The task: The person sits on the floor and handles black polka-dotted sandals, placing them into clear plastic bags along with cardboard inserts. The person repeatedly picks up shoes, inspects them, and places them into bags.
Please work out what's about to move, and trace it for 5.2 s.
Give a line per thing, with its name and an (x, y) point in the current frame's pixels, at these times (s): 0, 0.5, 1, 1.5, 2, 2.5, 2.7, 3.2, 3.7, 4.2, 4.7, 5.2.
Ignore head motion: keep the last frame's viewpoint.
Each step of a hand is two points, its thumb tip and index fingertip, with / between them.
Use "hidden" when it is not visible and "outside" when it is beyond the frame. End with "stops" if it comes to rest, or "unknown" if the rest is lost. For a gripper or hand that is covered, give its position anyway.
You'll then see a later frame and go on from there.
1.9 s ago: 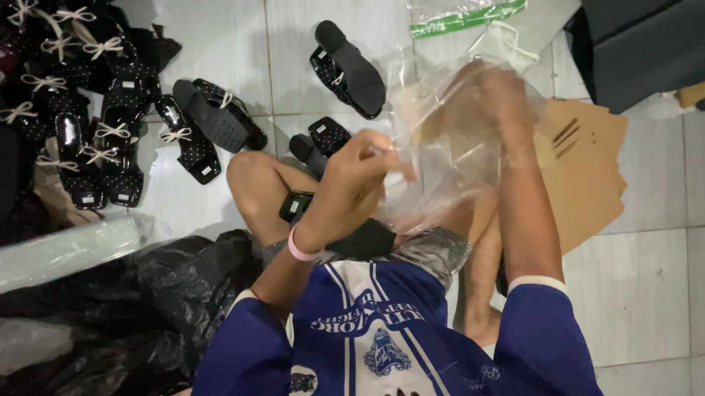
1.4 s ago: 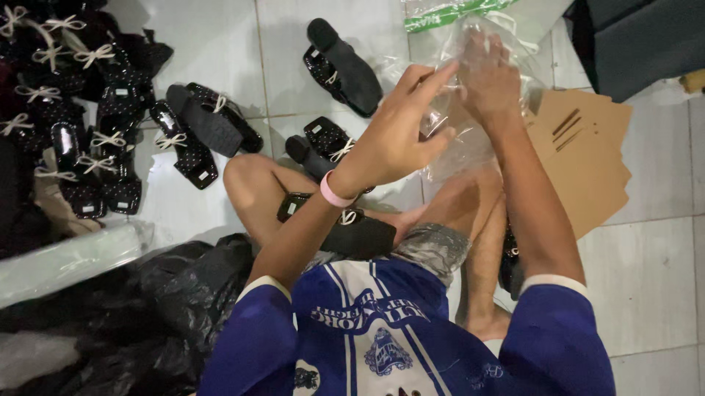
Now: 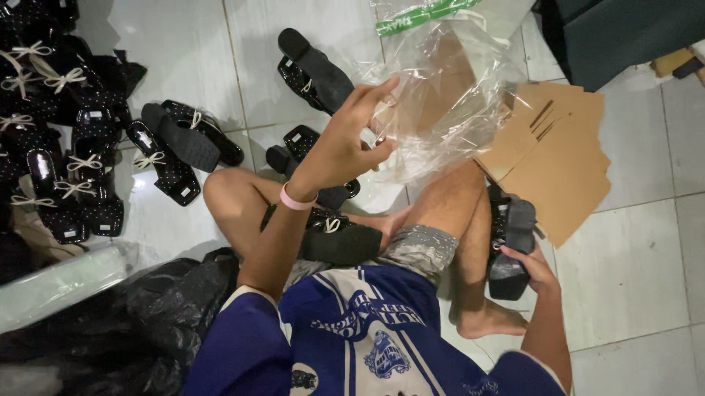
clear plastic bag: (441, 105) (443, 101) (440, 115) (409, 117) (406, 111) (408, 103) (410, 96) (442, 104) (445, 111) (434, 113) (432, 127) (439, 124)
brown cardboard insert: (432, 86) (436, 84) (433, 92) (407, 126) (411, 88) (407, 85) (410, 78) (461, 92) (463, 95) (440, 89) (442, 97) (441, 108)
pair of black polka-dot sandals: (510, 244) (493, 244) (503, 239) (447, 104) (380, 111) (376, 118) (369, 110) (370, 100) (374, 95) (373, 113) stops
left hand: (393, 146)/(400, 75) (389, 149)/(400, 78) (397, 153)/(405, 82) (383, 159)/(378, 70) (443, 185)/(448, 101) (453, 206)/(465, 141) (459, 207)/(460, 154) (392, 133)/(394, 146) (373, 152)/(374, 157) (412, 115)/(381, 76) (429, 78)/(432, 78) (353, 105)/(347, 105)
right hand: (505, 249)/(511, 235) (483, 257)/(520, 233) (500, 248)/(536, 217) (435, 123)/(470, 77) (405, 127)/(416, 85) (385, 115)/(402, 83) (381, 132)/(394, 86) (379, 131)/(398, 85) (377, 126)/(402, 81) (368, 139)/(371, 107) (454, 100)/(471, 73) (456, 89)/(461, 72)

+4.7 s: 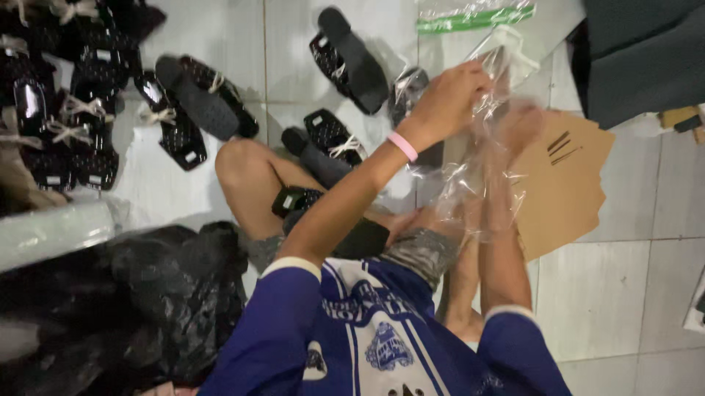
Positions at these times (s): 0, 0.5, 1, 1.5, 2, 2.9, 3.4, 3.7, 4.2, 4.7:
clear plastic bag: (468, 143) (465, 138) (444, 140) (439, 140) (439, 137) (445, 128) (424, 132) (415, 138) (421, 130) (421, 133)
brown cardboard insert: (485, 116) (469, 122) (443, 102) (436, 99) (440, 89) (436, 114) (430, 119) (429, 117) (432, 98) (429, 107)
pair of black polka-dot sandals: (414, 116) (414, 116) (411, 131) (393, 134) stops
left hand: (478, 95)/(481, 96) (384, 104)/(376, 102) (405, 131)/(378, 107) (470, 221)/(470, 169) (448, 174)/(467, 162) (367, 166)/(377, 110) (347, 168)/(341, 113) (344, 176)/(331, 126) (351, 171)/(342, 138) (352, 183)/(342, 145)
right hand: (495, 121)/(517, 98) (488, 108)/(496, 91) (460, 111)/(454, 93) (451, 119)/(456, 81) (482, 155)/(466, 124) (510, 182)/(504, 152) (338, 258)/(328, 252) (313, 195)/(310, 186) (220, 132)/(230, 100) (210, 134)/(206, 98)

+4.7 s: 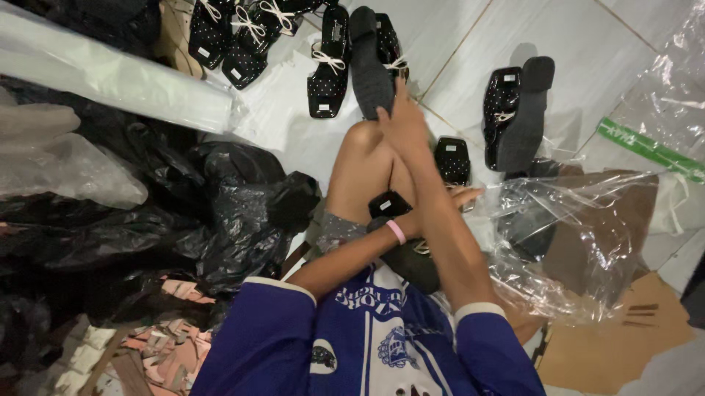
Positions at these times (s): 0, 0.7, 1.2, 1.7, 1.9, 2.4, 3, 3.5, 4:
clear plastic bag: (571, 240) (561, 231) (561, 234) (577, 253) (579, 259) (585, 269) (616, 293) (639, 298) (655, 294)
brown cardboard insert: (600, 225) (601, 236) (604, 241) (609, 252) (608, 260) (611, 268) (652, 256) (688, 283) outside
pair of black polka-dot sandals: (405, 247) (399, 244) (407, 242) (409, 253) (383, 259) (382, 270) (598, 291) (576, 240) (559, 229)
left hand: (464, 229)/(483, 195) (459, 192)/(498, 155) (455, 197)/(495, 163) (465, 211)/(520, 181) (473, 215)/(532, 188) (480, 225)/(543, 200) (518, 264)/(595, 224) (555, 300)/(673, 255) (542, 317)/(655, 276)
right hand: (375, 106)/(396, 72) (393, 276)/(417, 235) (401, 271)/(418, 236) (397, 267)/(423, 221) (382, 282)/(416, 233) (385, 293)/(403, 256) (567, 298)/(633, 255) (565, 232)/(597, 206) (543, 209)/(575, 185)

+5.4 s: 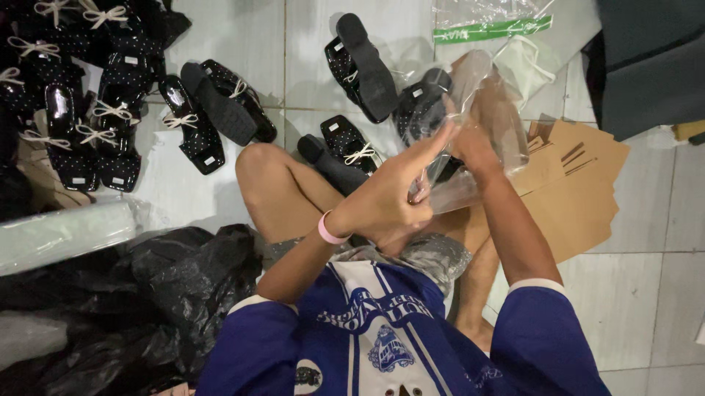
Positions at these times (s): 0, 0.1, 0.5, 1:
brown cardboard insert: (493, 105) (492, 100) (490, 101) (482, 96)
pair of black polka-dot sandals: (443, 126) (442, 125) (436, 129) (457, 140)
left hand: (421, 209)/(451, 121) (423, 211)/(454, 121) (431, 206)/(456, 116) (439, 177)/(459, 83)
right hand: (438, 127)/(450, 104) (437, 123)/(447, 99) (429, 133)/(435, 106) (509, 182)/(495, 161)

